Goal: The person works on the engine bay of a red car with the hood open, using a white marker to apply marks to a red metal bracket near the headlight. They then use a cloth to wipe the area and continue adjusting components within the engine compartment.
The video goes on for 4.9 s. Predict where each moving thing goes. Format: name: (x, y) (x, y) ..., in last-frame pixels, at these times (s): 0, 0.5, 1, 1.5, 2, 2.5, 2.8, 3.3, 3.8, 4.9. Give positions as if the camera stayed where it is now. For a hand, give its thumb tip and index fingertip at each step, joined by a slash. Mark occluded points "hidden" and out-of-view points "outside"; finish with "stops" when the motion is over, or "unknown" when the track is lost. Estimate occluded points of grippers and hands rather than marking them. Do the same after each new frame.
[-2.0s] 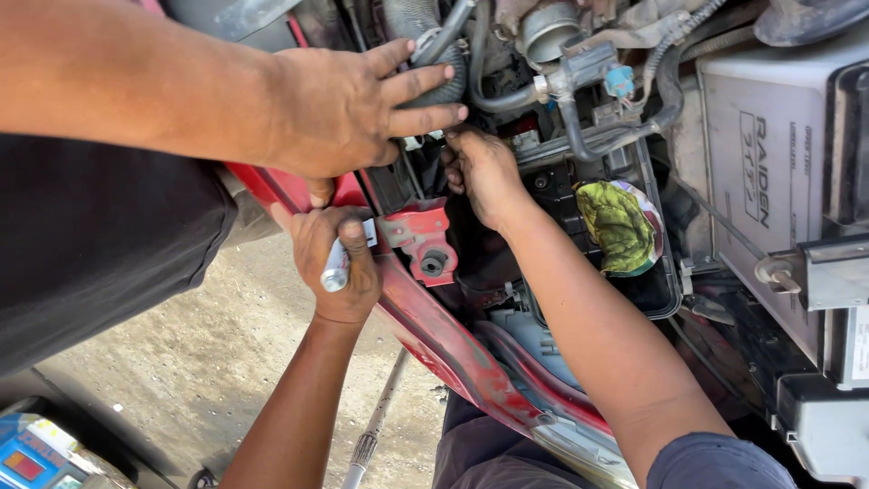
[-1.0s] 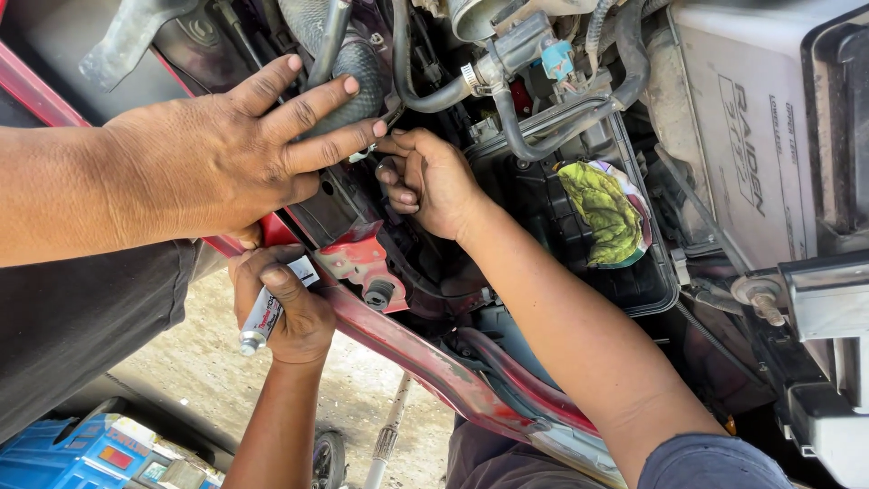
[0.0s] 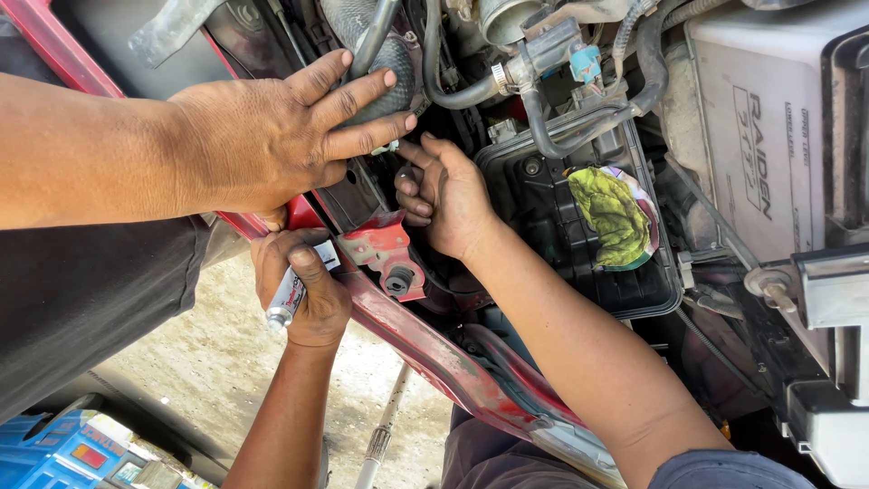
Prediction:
left hand: (298, 247)/(323, 240) (299, 249)/(322, 241) (295, 252)/(319, 241) (297, 252)/(319, 238) (298, 250)/(319, 239) (292, 253)/(312, 241) (291, 260)/(309, 248) (290, 263)/(305, 256) (287, 262)/(303, 258) (281, 272)/(300, 271)
right hand: (424, 135)/(386, 143) (413, 133)/(390, 144) (403, 134)/(396, 192) (383, 179)/(377, 145) (442, 151)/(407, 133) (449, 184)/(441, 143) (492, 218)/(490, 175) (531, 241)/(519, 202) (394, 342)/(357, 317) (452, 198)/(421, 170)

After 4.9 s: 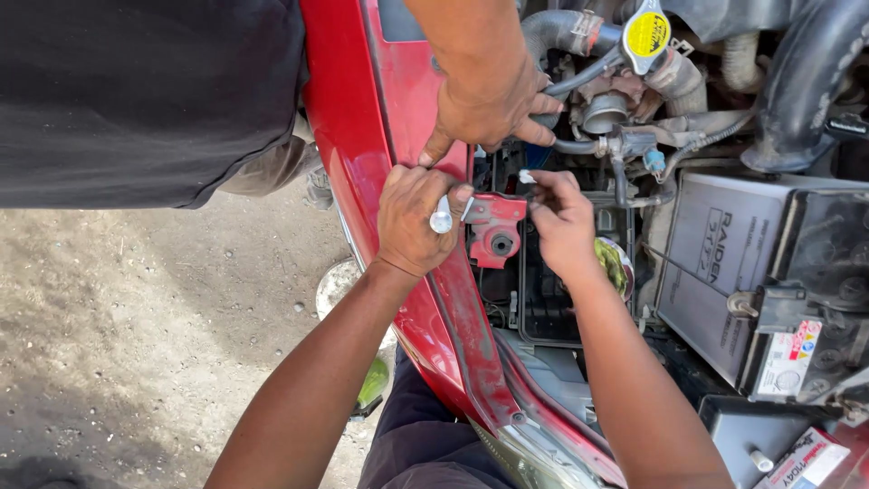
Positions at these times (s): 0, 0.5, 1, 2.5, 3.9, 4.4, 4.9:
right hand: (536, 207)/(529, 177) (502, 184)/(494, 149) (502, 174)/(492, 148) (496, 166)/(494, 153) (482, 153)/(493, 137) (564, 254)/(583, 222) (617, 331)/(638, 300)

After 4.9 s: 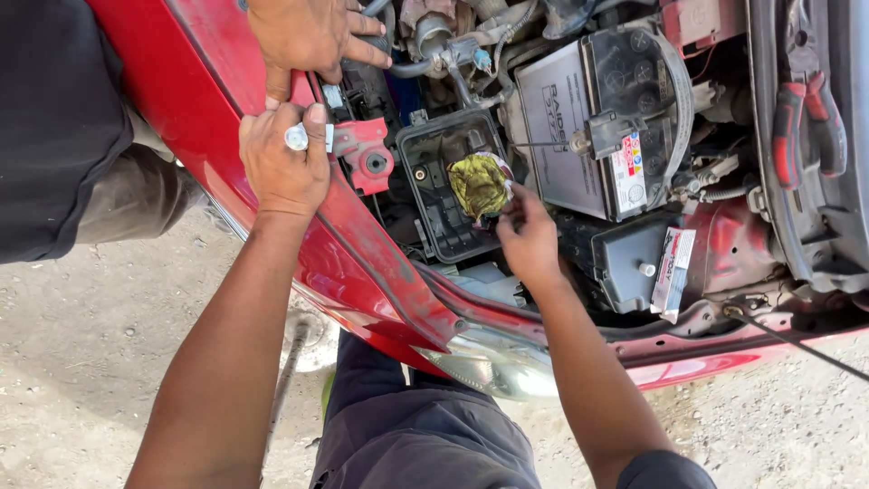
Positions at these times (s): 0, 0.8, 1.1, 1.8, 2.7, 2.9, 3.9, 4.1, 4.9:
white sealant tube: (306, 137) (301, 165) (427, 321) (474, 459) (502, 468) (509, 471) outside (539, 488) (524, 474)
small white tube cap: (646, 270) (646, 270) (641, 297) outside outside outside outside outside outside
left hand: (317, 108)/(306, 130) (317, 154)/(314, 162) (448, 359)/(445, 341) outside outside outside outside outside outside
right hand: (507, 218)/(513, 186) (644, 279)/(680, 250) (632, 306)/(671, 284) outside outside outside outside outside outside

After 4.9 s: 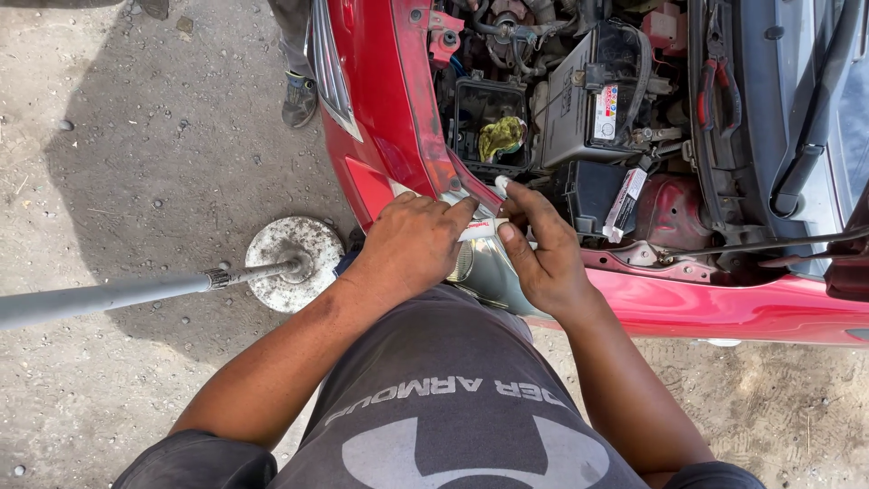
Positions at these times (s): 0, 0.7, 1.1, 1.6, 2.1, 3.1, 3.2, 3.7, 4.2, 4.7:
white sealant tube: (475, 230) (465, 203) (466, 208) (609, 185) stops
small white tube cap: (501, 225) (485, 187) hidden hidden hidden hidden hidden hidden hidden hidden
yellow, white and black cloth: (502, 137) (502, 137) (502, 137) (502, 137) (502, 137) (502, 137) (502, 137) (499, 137) (498, 127) (419, 184)
left hand: (457, 228)/(468, 210) (469, 208)/(451, 218) (466, 213)/(458, 207) (408, 165)/(400, 161) (329, 236)/(321, 235) (259, 347)/(270, 349) (261, 330)/(260, 340) (244, 362)/(263, 342) (268, 331)/(262, 341) (355, 104)/(423, 117)
right hand: (505, 227)/(505, 185) (499, 168)/(492, 135) (500, 182)/(510, 157) (597, 233)/(636, 239) (600, 216)/(635, 194) (541, 135)/(538, 130) (545, 127)/(538, 129) (500, 143)/(501, 123) (500, 127)/(509, 96) (433, 225)/(426, 170)

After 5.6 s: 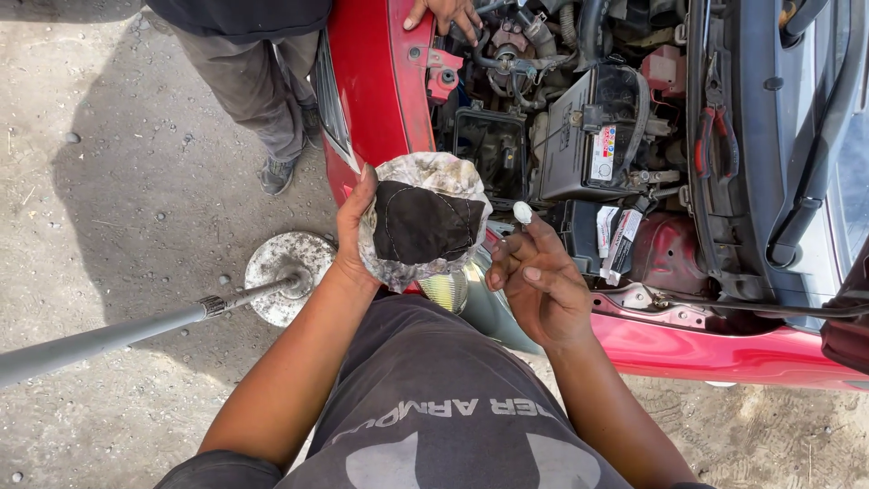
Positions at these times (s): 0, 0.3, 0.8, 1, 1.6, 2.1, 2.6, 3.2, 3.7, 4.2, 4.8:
yellow, white and black cloth: (424, 220) (429, 225) (436, 223) (437, 222) (371, 160) (379, 207) (369, 202) (379, 217) (309, 146) (364, 182) (364, 195)
left hand: (371, 170)/(409, 166) (378, 172)/(414, 174) (428, 140)/(431, 202) (417, 131)/(431, 189) (274, 70)/(344, 95) (326, 162)/(372, 182) (296, 167)/(323, 221) (263, 146)/(346, 165) (153, 96)/(206, 101) (249, 141)/(320, 137) (326, 235)/(374, 190)
right hand: (529, 279)/(525, 216) (485, 266)/(493, 212) (439, 295)/(435, 258) (465, 301)/(440, 232) (508, 298)/(497, 236) (429, 248)/(383, 196) (446, 235)/(407, 190) (383, 299)/(370, 281) (490, 364)/(420, 272) (377, 292)/(362, 189) (462, 248)/(405, 223)

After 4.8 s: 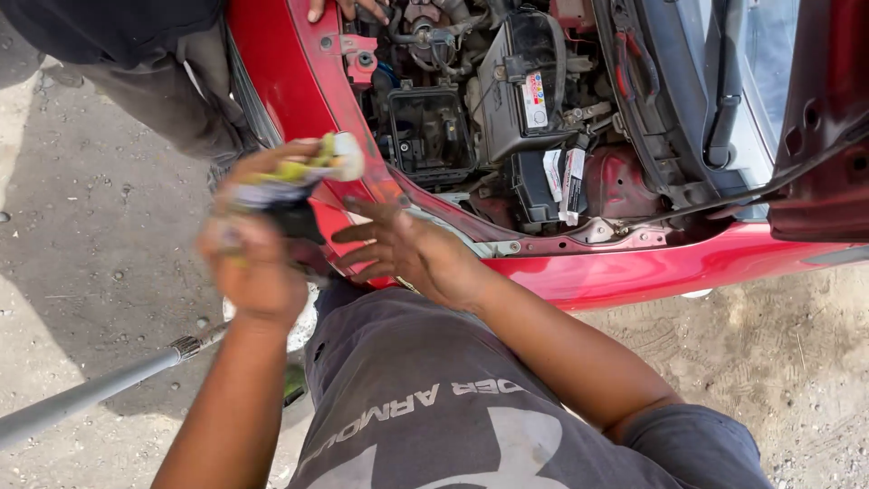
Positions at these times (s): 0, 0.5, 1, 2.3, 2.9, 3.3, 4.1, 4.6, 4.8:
yellow, white and black cloth: (292, 187) (334, 170) (415, 220) (555, 253) (178, 303) (201, 253) (378, 211) (505, 216) (520, 231)
left hand: (242, 223)/(291, 174) (337, 179)/(321, 168) (403, 253)/(411, 218) (273, 385)/(262, 390) (91, 263)/(222, 233) (142, 211)/(209, 213) (285, 240)/(272, 222) (225, 312)/(219, 310) (265, 244)/(253, 252)
right hand: (401, 216)/(345, 208) (483, 202)/(400, 217) (423, 206)/(412, 209) (551, 254)/(561, 257) (165, 359)/(136, 271) (262, 268)/(242, 217) (370, 194)/(378, 197) (495, 237)/(514, 184) (510, 235)/(543, 231)

